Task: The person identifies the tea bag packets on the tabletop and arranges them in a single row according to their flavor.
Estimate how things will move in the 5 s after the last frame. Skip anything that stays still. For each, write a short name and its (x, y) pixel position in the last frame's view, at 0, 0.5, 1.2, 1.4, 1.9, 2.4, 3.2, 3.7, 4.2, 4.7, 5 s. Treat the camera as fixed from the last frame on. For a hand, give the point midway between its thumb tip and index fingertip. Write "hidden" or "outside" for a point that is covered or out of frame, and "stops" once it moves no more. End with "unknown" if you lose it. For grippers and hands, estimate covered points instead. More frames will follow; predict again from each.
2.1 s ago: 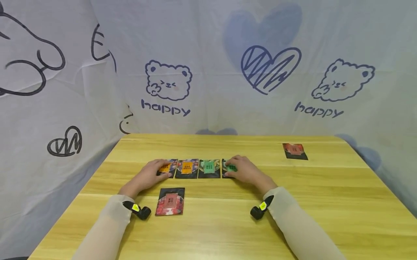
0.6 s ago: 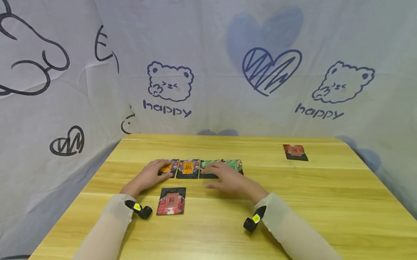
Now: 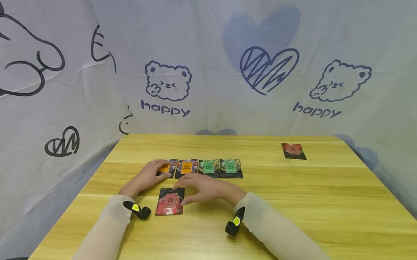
red and black tea bag packet: (170, 201) (170, 201) (169, 201) (170, 200) (176, 200) (184, 199) (202, 197) (212, 200) (222, 200) (233, 202) (240, 201)
right hand: (177, 192) (168, 204) (171, 203) (172, 202) (175, 203) (180, 201) (194, 198) (205, 199) (215, 199) (223, 201) (229, 200)

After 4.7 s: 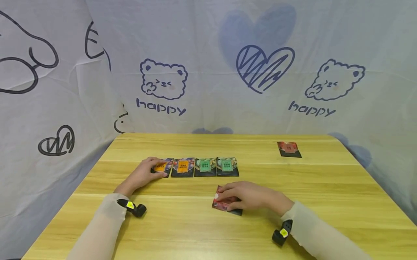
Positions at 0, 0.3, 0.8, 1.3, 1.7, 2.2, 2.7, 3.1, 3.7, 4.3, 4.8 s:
red and black tea bag packet: (229, 200) (236, 199) (249, 195) (259, 187) (260, 180) (259, 176) (255, 172) (252, 169) stops
right hand: (219, 199) (226, 198) (238, 192) (246, 184) (248, 176) (247, 172) (244, 167) (242, 164) (240, 161) (239, 161) (242, 158)

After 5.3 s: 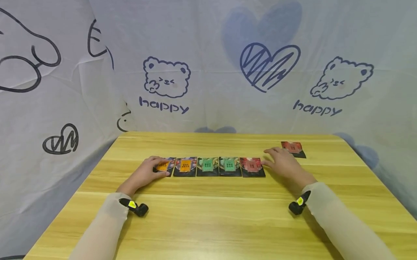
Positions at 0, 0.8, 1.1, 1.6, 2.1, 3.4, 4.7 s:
red and black tea bag packet: (294, 149) (294, 149) (292, 149) (292, 150) (293, 153) (282, 164) (275, 167)
right hand: (259, 155) (273, 148) (278, 145) (280, 146) (280, 150) (270, 161) (264, 163)

